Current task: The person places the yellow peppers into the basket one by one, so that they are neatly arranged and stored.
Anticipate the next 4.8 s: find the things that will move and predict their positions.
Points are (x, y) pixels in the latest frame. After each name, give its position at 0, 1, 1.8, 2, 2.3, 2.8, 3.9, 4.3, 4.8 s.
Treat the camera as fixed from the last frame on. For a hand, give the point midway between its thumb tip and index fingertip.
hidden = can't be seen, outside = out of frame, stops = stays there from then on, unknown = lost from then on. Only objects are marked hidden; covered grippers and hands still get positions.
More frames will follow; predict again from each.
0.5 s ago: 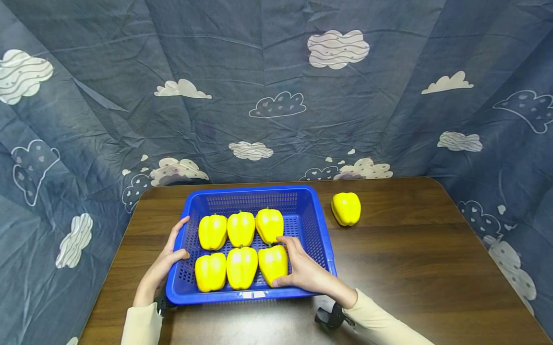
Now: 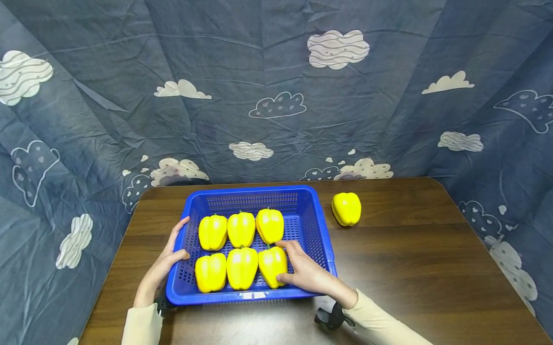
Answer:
right hand: (285, 258) (316, 228) (350, 208) (354, 205) (357, 203) (357, 205) (357, 205) (360, 198) (355, 197)

